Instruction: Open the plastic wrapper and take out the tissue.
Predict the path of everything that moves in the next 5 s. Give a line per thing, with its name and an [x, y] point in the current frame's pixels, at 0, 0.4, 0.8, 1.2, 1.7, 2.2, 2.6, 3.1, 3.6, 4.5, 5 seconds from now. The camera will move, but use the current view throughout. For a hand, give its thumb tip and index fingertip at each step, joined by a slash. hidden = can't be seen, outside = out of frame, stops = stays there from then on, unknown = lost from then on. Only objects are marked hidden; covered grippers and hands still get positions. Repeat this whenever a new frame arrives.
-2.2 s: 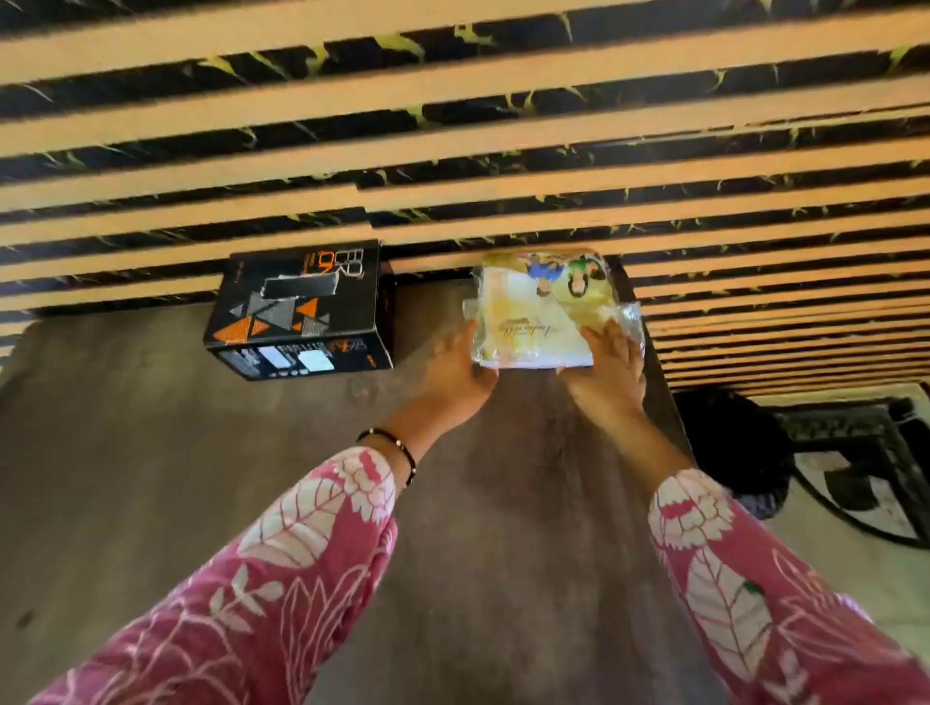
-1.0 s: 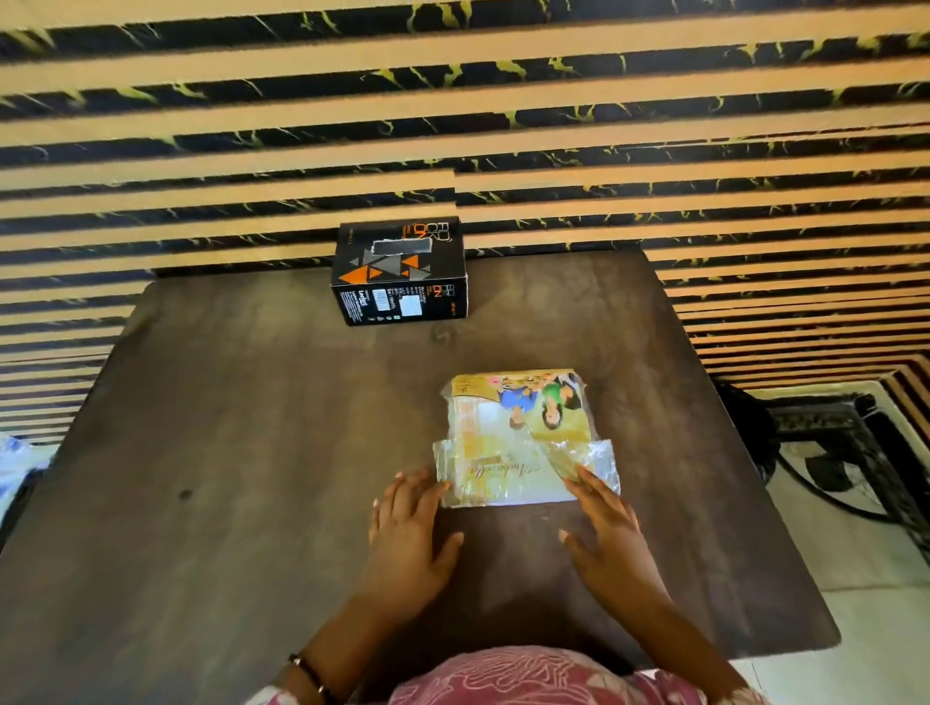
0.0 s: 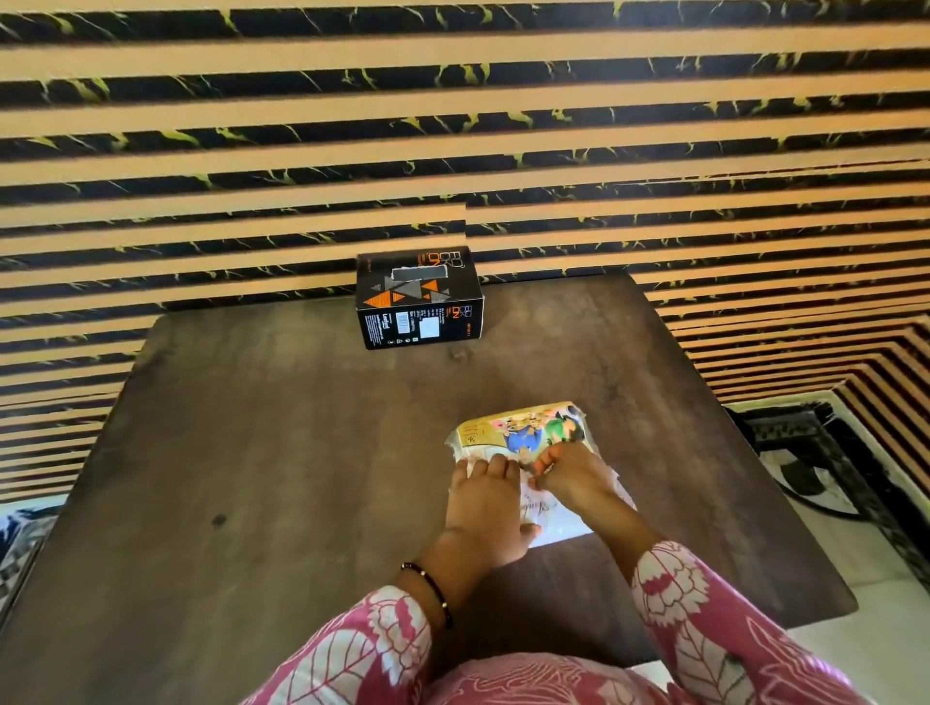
clear plastic wrapper with yellow print: [532, 465] [533, 468] [510, 402] [523, 430] [528, 431] [535, 435] [545, 436] [537, 447] [535, 466] [546, 482] [529, 472]
stack of white tissues with orange border: [532, 474] [532, 473] [496, 409] [492, 417] [487, 415] [490, 414] [495, 424] [492, 437] [491, 458] [517, 476] [519, 474]
left hand: [538, 517]/[514, 454] [538, 521]/[512, 447] [526, 447]/[494, 398] [545, 492]/[528, 457] [551, 505]/[542, 496] [529, 456]/[532, 457] [596, 473]/[583, 473] [509, 462]/[497, 428] [526, 522]/[509, 472] [453, 482]/[440, 471] [435, 469]/[429, 479]
right hand: [532, 473]/[533, 480] [537, 489]/[538, 472] [548, 441]/[539, 440] [586, 533]/[574, 535] [590, 529]/[576, 532] [586, 526]/[568, 517] [562, 490]/[545, 476] [549, 458]/[547, 452] [545, 471]/[538, 461] [584, 487]/[572, 471] [581, 475]/[576, 458]

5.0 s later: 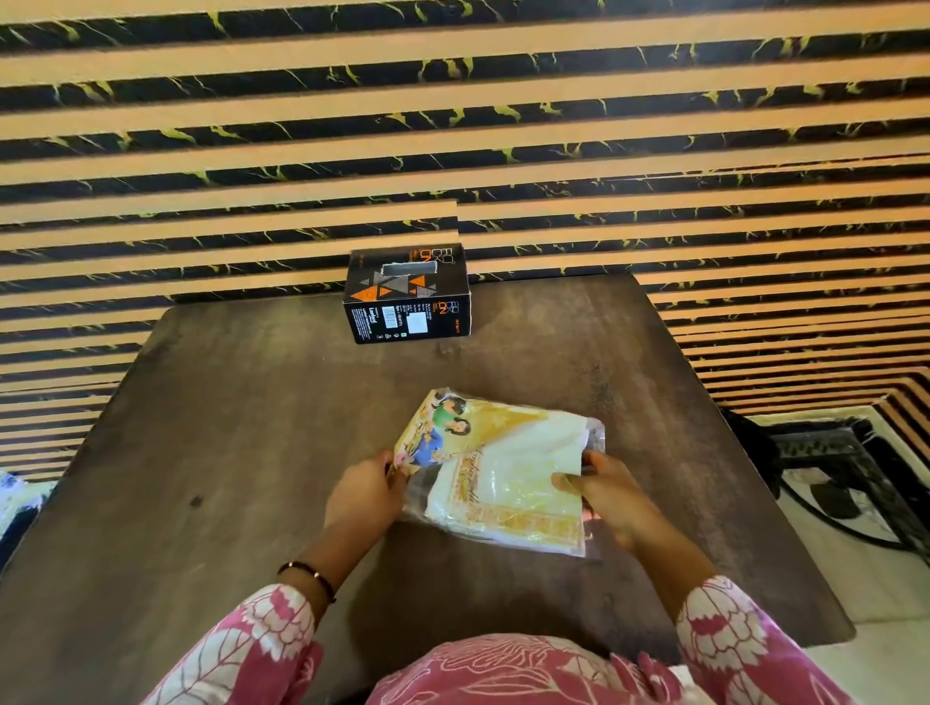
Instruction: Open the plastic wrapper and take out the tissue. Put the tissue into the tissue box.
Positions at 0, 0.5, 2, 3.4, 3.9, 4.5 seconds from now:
clear plastic wrapper with yellow print: [498, 470] [483, 476] [435, 468] [381, 467] [220, 498] [203, 490]
stack of white tissues with orange border: [511, 477] [515, 477] [665, 446] [664, 462] stops
left hand: [404, 462]/[398, 472] [471, 485]/[449, 429] [450, 503]/[437, 451] [296, 529]/[295, 489] [128, 592]/[93, 547] [93, 569]/[102, 535]
right hand: [552, 476]/[550, 459] [539, 480]/[549, 454] [688, 459]/[701, 445] [401, 520]/[403, 488] [232, 509]/[231, 467] [186, 536]/[168, 499]

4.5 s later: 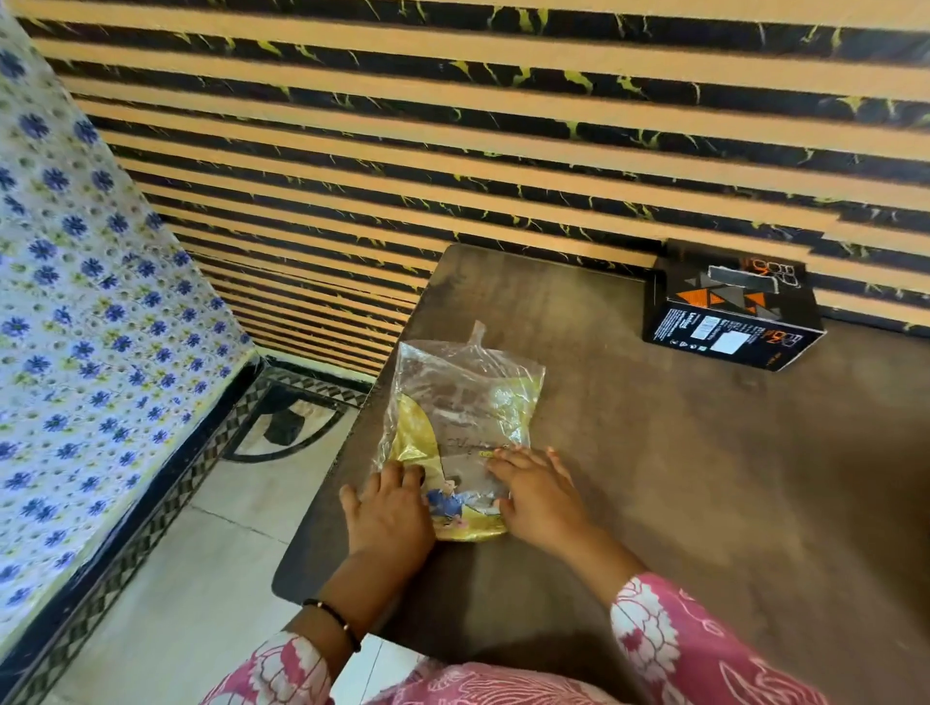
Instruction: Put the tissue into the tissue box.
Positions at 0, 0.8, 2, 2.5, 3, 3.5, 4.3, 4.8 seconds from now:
clear plastic wrapper with yellow print: [462, 433] [403, 426] stops
black cardboard tissue box with orange triangles: [731, 307] [731, 307] [748, 458] [721, 472] [725, 510] [724, 508] [723, 507] [698, 505]
left hand: [422, 490]/[419, 457] [706, 369]/[691, 320] [671, 511]/[659, 460] [806, 463]/[775, 402] [834, 518]/[773, 437] [831, 517]/[772, 436] [831, 513]/[771, 436] [813, 515]/[758, 435]
right hand: [500, 492]/[481, 448] [803, 392]/[799, 360] [874, 559]/[858, 527] [875, 516]/[866, 495] [859, 543]/[844, 509] [852, 552]/[837, 521] [905, 568]/[915, 510] [836, 598]/[864, 540]

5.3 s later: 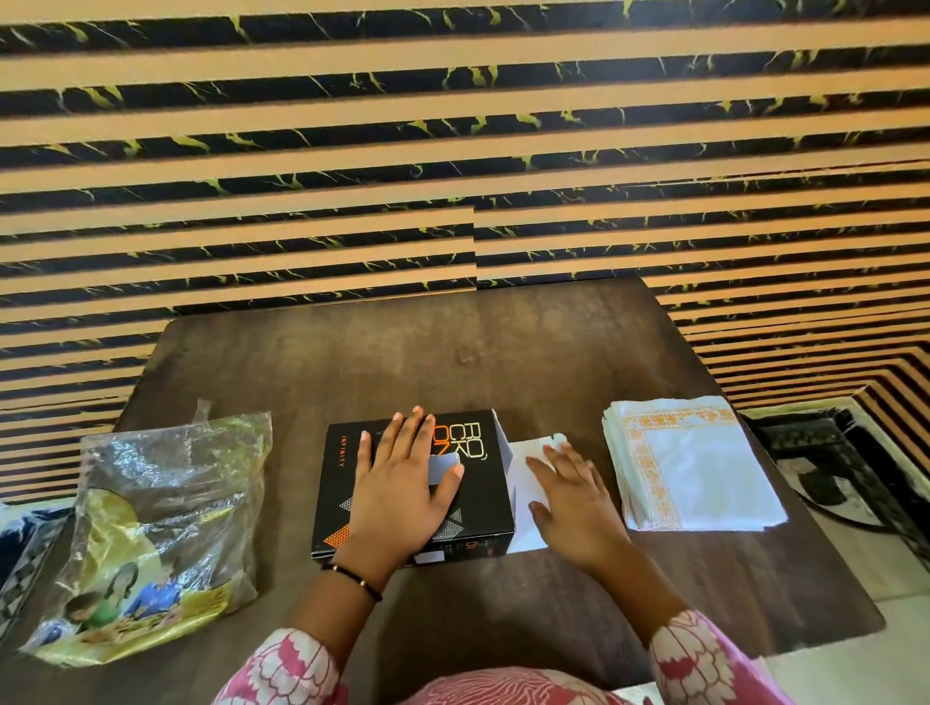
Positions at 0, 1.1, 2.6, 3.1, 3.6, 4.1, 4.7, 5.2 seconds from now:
stack of white tissues with orange border: [693, 464] [693, 464] [691, 462] [679, 462] [698, 442] [702, 402] [645, 426] [610, 447]
left hand: [458, 460]/[428, 406] [525, 534]/[493, 431] [667, 459]/[647, 435] [677, 441]/[662, 439] [693, 440]/[701, 415] [714, 399]/[672, 368] [546, 380]/[595, 404] [581, 443]/[579, 413]
right hand: [527, 491]/[527, 444] [517, 481]/[501, 480] [697, 485]/[715, 452] [711, 488]/[723, 444] [731, 475]/[724, 464] [765, 427]/[685, 426] [711, 438]/[662, 426] [680, 455]/[620, 439]

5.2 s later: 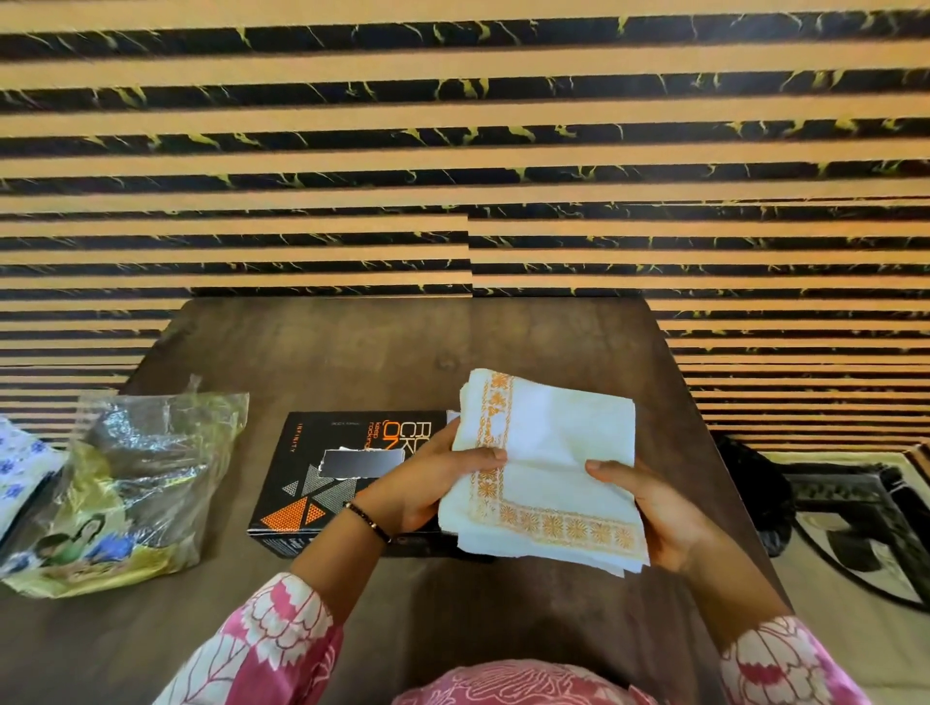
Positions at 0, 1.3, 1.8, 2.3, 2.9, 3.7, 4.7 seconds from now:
stack of white tissues with orange border: [549, 468] [523, 478] [519, 506] [514, 477] [512, 497] [511, 486] [515, 506]
left hand: [505, 459]/[512, 430] [430, 457]/[413, 414] [428, 453]/[413, 412] [430, 459]/[412, 414] [423, 456]/[413, 413] [447, 475]/[416, 412] [438, 467]/[418, 410]
right hand: [589, 484]/[556, 461] [548, 479]/[540, 459] [550, 492]/[531, 472] [546, 460]/[525, 461] [524, 502]/[524, 474] [479, 503]/[471, 465] [461, 461]/[485, 430]

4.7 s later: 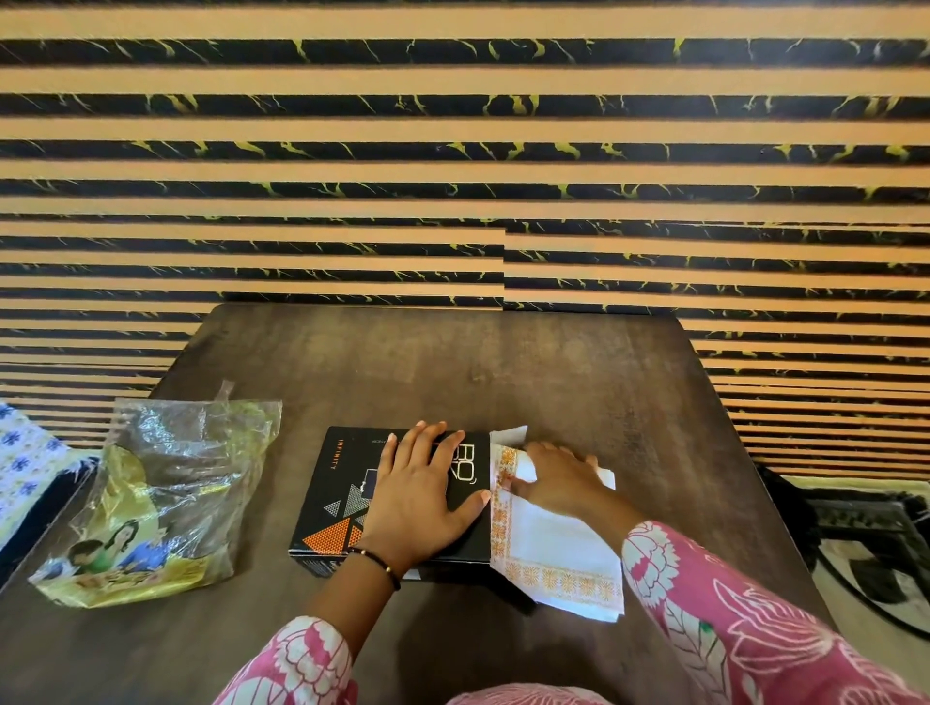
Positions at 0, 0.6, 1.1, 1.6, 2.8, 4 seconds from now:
stack of white tissues with orange border: [555, 528] [547, 519] [550, 513] [548, 515] [538, 507] [530, 507]
right hand: [500, 479]/[522, 447] [503, 470]/[516, 424] [552, 481]/[551, 491] [548, 484]/[556, 478] [545, 491]/[543, 490] [535, 513]/[541, 467]

